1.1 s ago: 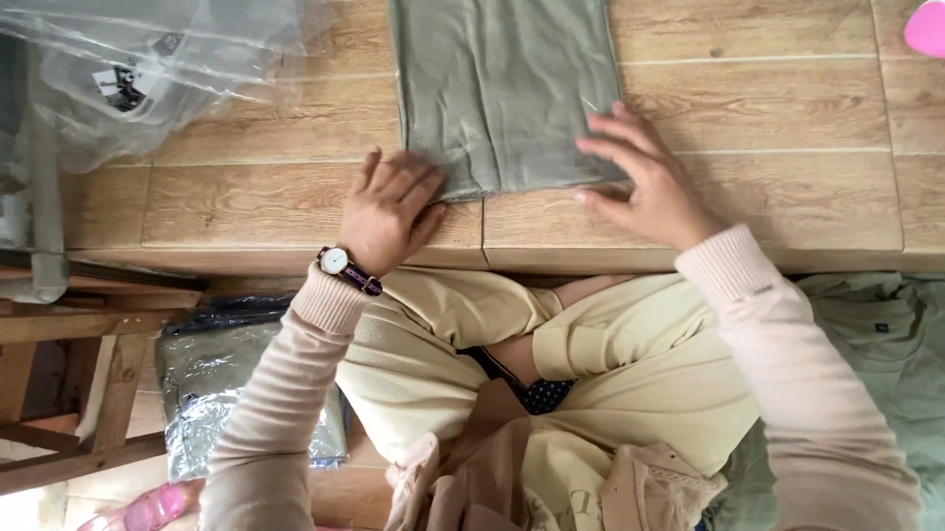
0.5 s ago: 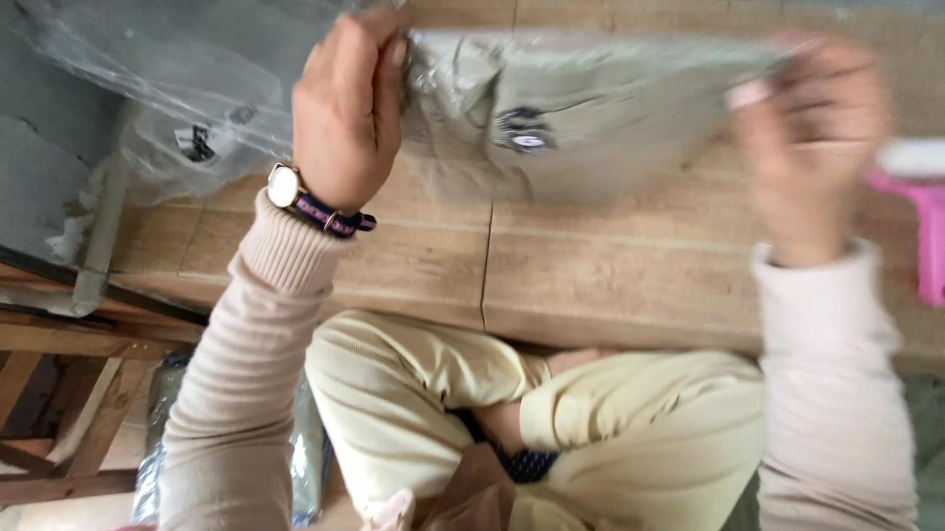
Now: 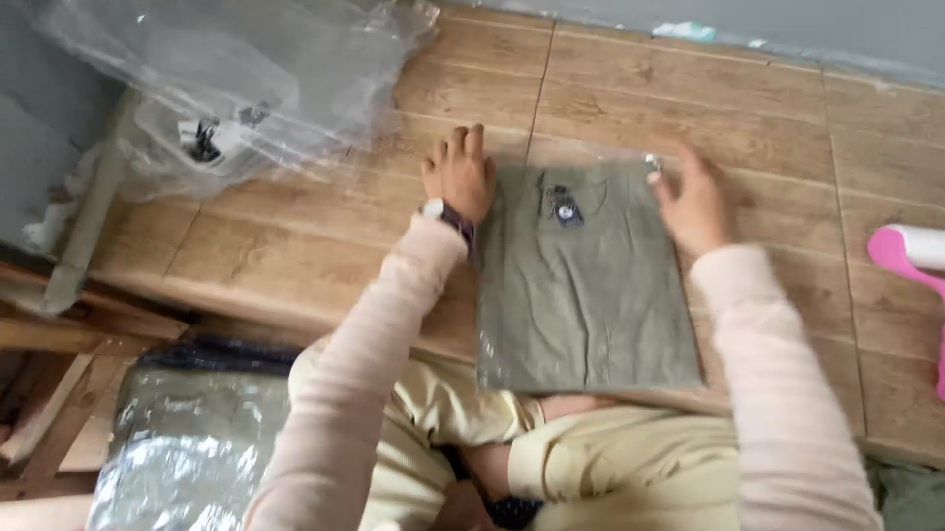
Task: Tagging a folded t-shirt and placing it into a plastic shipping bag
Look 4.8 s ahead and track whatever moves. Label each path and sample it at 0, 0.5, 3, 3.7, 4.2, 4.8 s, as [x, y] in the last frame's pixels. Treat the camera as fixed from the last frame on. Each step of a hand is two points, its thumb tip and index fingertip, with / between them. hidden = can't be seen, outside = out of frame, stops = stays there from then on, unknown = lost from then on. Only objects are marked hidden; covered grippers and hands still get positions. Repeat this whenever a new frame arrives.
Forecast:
olive green t-shirt in clear plastic bag: [583, 274] [571, 276] [569, 197] [581, 216] stops
left hand: [494, 165]/[484, 134] [563, 212]/[551, 168] [489, 288]/[499, 281] [493, 283]/[491, 284] [497, 275]/[489, 277] [523, 282]/[534, 265]
right hand: [649, 183]/[666, 146] [567, 200]/[572, 166] [709, 312]/[709, 301] [673, 304]/[679, 295] [672, 305]/[689, 301] [659, 302]/[655, 285]

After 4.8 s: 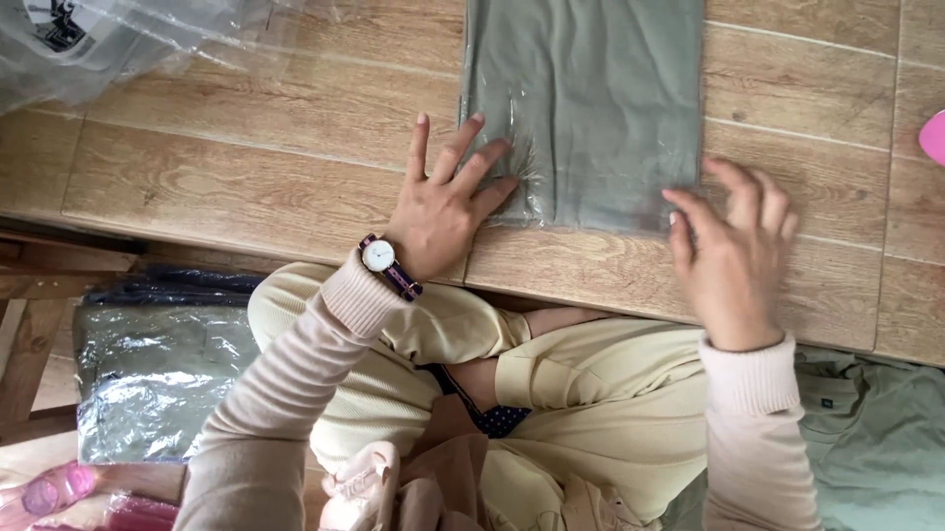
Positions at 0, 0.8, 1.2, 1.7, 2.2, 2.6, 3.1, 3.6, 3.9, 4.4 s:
olive green t-shirt in clear plastic bag: [582, 100] [582, 106] [579, 111] [590, 99] [620, 244] [569, 227] [571, 234] [568, 230] [530, 245] [118, 419]
left hand: [498, 199]/[512, 175] [487, 239]/[514, 191] [443, 218]/[484, 194] [472, 165]/[485, 147] outside [467, 106]/[458, 82] [476, 104]/[460, 82] [476, 98]/[469, 71] [398, 209]/[384, 211] outside
right hand: [670, 217]/[668, 196] [602, 250]/[588, 201] [640, 258]/[640, 216] [683, 224]/[680, 200] [881, 43]/outside [604, 122]/[612, 72] [569, 142]/[579, 90] [614, 137]/[662, 72] [633, 146]/[648, 76] [233, 209]/[193, 186]

